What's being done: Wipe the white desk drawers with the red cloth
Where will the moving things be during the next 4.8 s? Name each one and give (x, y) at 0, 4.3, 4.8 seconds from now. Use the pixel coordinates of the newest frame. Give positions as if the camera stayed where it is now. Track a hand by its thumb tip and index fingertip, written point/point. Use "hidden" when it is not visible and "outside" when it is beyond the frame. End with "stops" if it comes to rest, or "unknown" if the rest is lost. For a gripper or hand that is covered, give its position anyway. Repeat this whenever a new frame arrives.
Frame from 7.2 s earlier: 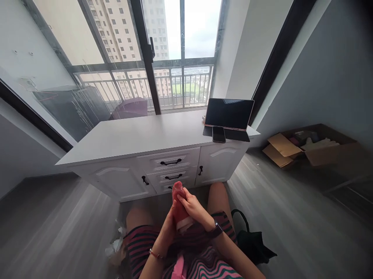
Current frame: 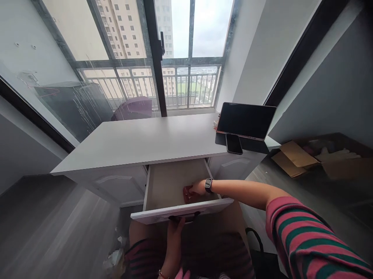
red cloth: (191, 194) (205, 191) (224, 186)
white drawer with black handle: (184, 212) (181, 195) (181, 190)
left hand: (184, 216)/(180, 211) (182, 203)/(182, 199) (181, 196)/(179, 196)
right hand: (199, 195)/(197, 196) (207, 194)/(206, 189) (228, 189)/(229, 184)

